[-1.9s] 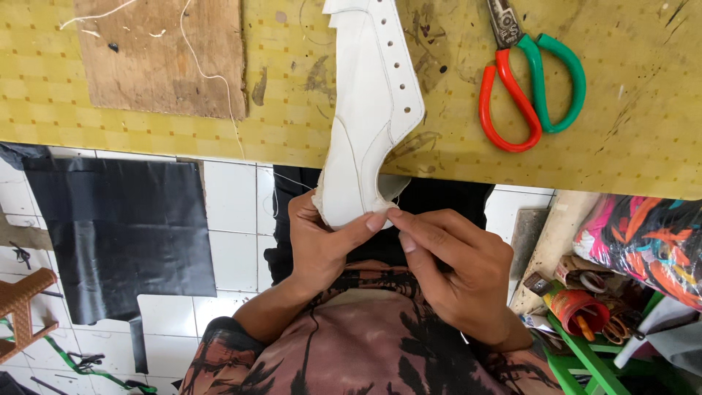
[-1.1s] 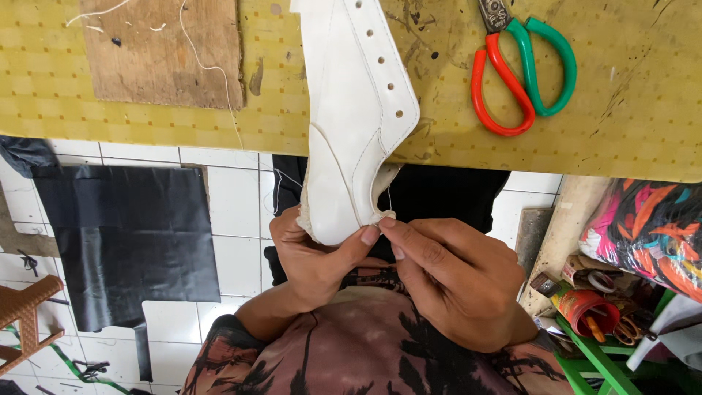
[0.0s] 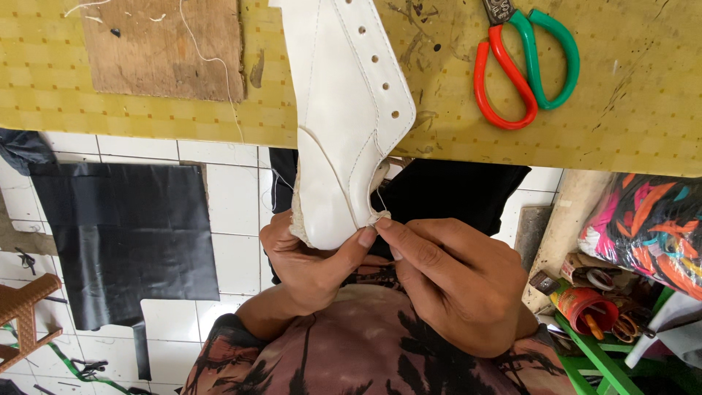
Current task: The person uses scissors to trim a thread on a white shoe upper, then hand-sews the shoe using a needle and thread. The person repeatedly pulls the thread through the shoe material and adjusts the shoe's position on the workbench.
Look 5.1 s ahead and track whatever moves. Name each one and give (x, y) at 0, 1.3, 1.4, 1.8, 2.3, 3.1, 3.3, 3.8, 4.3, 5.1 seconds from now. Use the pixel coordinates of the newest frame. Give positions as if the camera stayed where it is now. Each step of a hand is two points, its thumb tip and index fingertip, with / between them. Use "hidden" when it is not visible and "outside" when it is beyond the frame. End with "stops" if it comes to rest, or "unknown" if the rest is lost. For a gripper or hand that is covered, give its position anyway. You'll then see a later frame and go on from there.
white shoe upper: (342, 123) (379, 96) (384, 96) (358, 92) (337, 82) (344, 82) (343, 74) (343, 78) (338, 85) (331, 77)
sewing needle with white thread: (378, 221) (399, 207) (401, 206) (405, 167) (408, 155) (402, 156) (408, 150) (403, 148) (396, 151) (429, 152)
left hand: (371, 231)/(328, 256) (393, 211)/(357, 247) (395, 208)/(361, 245) (357, 196)/(370, 179) (360, 179)/(371, 164) (352, 170)/(367, 171) (362, 163)/(364, 180) (349, 166)/(354, 182) (356, 165)/(367, 169) (385, 186)/(357, 184)
right hand: (404, 244)/(387, 230) (418, 218)/(403, 213) (416, 213)/(404, 212) (414, 177)/(409, 172) (426, 157)/(415, 152) (409, 155)/(409, 151) (415, 153)/(413, 150) (409, 147)/(407, 142) (405, 156)/(398, 149) (446, 167)/(438, 172)

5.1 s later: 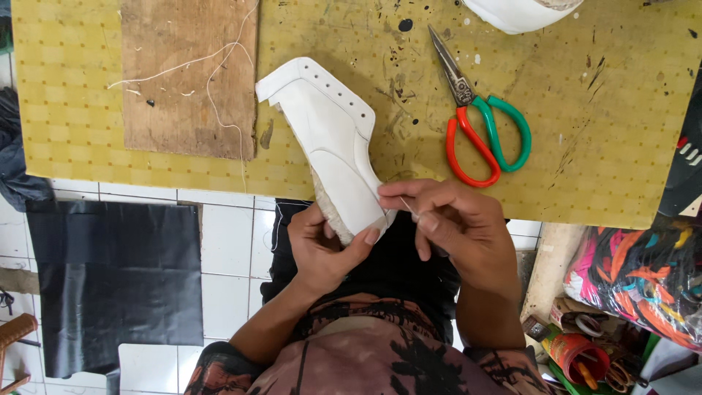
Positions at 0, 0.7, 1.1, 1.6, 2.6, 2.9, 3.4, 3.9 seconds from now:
white shoe upper: (329, 145) (345, 150) (372, 157) (370, 147) (323, 173) (335, 166) (322, 176) (313, 178)
sewing needle with white thread: (409, 208) (403, 221) (396, 218) (412, 234) hidden hidden hidden hidden
left hand: (374, 234)/(350, 232) (349, 234)/(307, 240) (363, 249)/(319, 242) (342, 232)/(305, 232) (317, 214)/(339, 199) (346, 239)/(354, 225) (353, 254)/(351, 245) (349, 254)/(345, 245)
right hand: (423, 222)/(417, 225) (411, 237)/(414, 192) (397, 217)/(389, 166) (438, 255)/(450, 214) (382, 249)/(382, 212) (388, 235)/(386, 210) (388, 226)/(385, 229) (375, 230)/(375, 224)

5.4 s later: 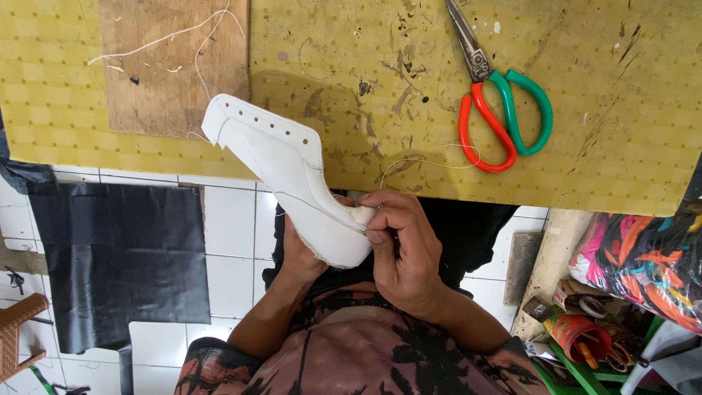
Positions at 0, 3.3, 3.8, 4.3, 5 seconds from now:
white shoe upper: (291, 178) (340, 128) (351, 127) stops
sewing needle with white thread: hidden hidden hidden (387, 189) (378, 207)
right hand: (375, 229)/(369, 233) (371, 230)/(401, 199) (391, 222)/(416, 191) (392, 228)/(413, 201) (467, 230)/(452, 198)

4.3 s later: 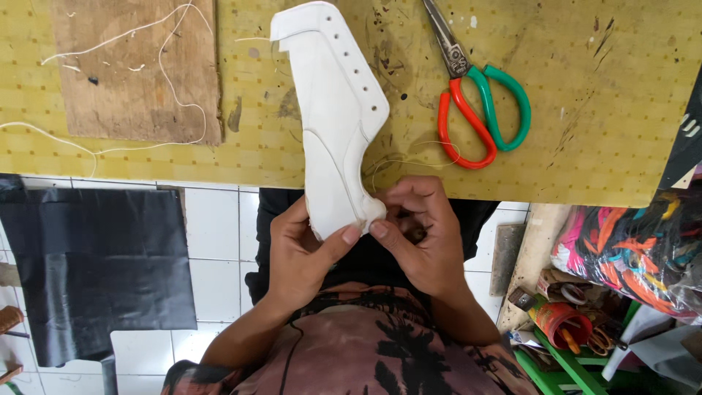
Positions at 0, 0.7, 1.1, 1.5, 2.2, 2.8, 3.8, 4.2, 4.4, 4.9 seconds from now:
white shoe upper: (332, 121) (330, 123) (322, 138) (324, 145) (327, 144) (327, 144) (335, 144) (345, 127) (343, 128) (322, 133)
sewing needle with white thread: (370, 187) (361, 206) (374, 235) (371, 243) (371, 244) (373, 240) (372, 238) (381, 216) (373, 210) (376, 199)
left hand: (358, 232)/(349, 199) (363, 236)/(345, 243) (367, 251)/(351, 257) (365, 259)/(338, 274) (367, 258)/(346, 259) (370, 254)/(342, 267) (370, 242)/(335, 279) (360, 246)/(362, 237) (306, 211)/(331, 190) (303, 197)/(320, 163)
right hand: (376, 226)/(397, 198) (450, 227)/(435, 194) (396, 266)/(385, 254) (395, 263)/(381, 252) (404, 259)/(381, 253) (404, 257)/(380, 249) (394, 251)/(379, 240) (402, 229)/(387, 225) (389, 221)/(379, 222) (396, 205)/(386, 210)

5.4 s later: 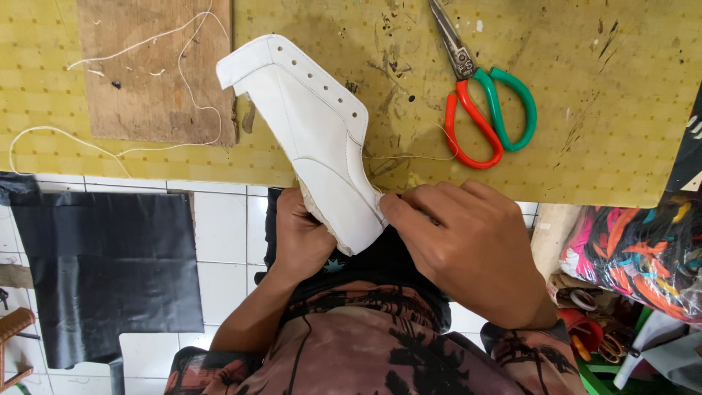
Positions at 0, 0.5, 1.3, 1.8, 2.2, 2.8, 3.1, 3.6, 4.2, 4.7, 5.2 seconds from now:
white shoe upper: (315, 140) (309, 142) (329, 149) (330, 151) (317, 148) (299, 144) (302, 154) (296, 157) (297, 164) (299, 164) (293, 165)
sewing needle with white thread: (380, 200) (381, 198) (377, 201) (375, 204) (370, 203) (386, 219) (392, 216) (375, 218) (357, 216) (348, 220) (493, 228)
left hand: (351, 213)/(337, 237) (340, 222)/(336, 239) (336, 225)/(333, 245) (335, 224)/(325, 245) (308, 236)/(327, 246) (343, 237)/(329, 232) (311, 241)/(313, 254) (315, 228)/(304, 250) (305, 231)/(314, 227) (309, 237)/(322, 236) (296, 239)/(295, 218)
right hand: (402, 207)/(385, 211) (403, 210)/(390, 214) (400, 206)/(400, 222) (397, 203)/(400, 226) (392, 206)/(376, 216) (405, 229)/(397, 227) (415, 222)/(407, 220) (390, 221)/(376, 220) (375, 224)/(352, 221) (347, 223)/(339, 227) (531, 214)/(513, 253)

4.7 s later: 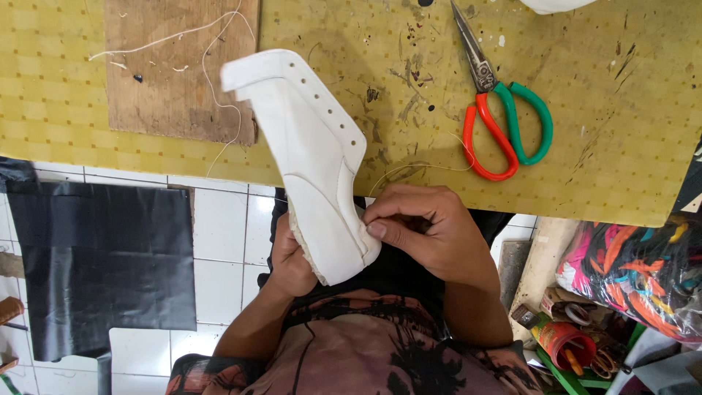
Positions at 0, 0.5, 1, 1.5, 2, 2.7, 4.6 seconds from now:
white shoe upper: (316, 165) (305, 165) (342, 169) (322, 167) (315, 172) (306, 178) (358, 151)
sewing needle with white thread: (366, 223) (507, 239) (388, 216) hidden hidden hidden hidden
left hand: (320, 238)/(332, 238) (304, 240)/(305, 219) (335, 234)/(338, 242) (309, 208)/(319, 214) (351, 265)/(351, 242) (351, 256)/(346, 231) unknown
right hand: (365, 226)/(357, 230) (547, 226)/(526, 264) (383, 247)/(397, 221) (379, 248)/(377, 230) (379, 244)/(379, 229) (380, 247)/(381, 243) (412, 219)/(411, 222)

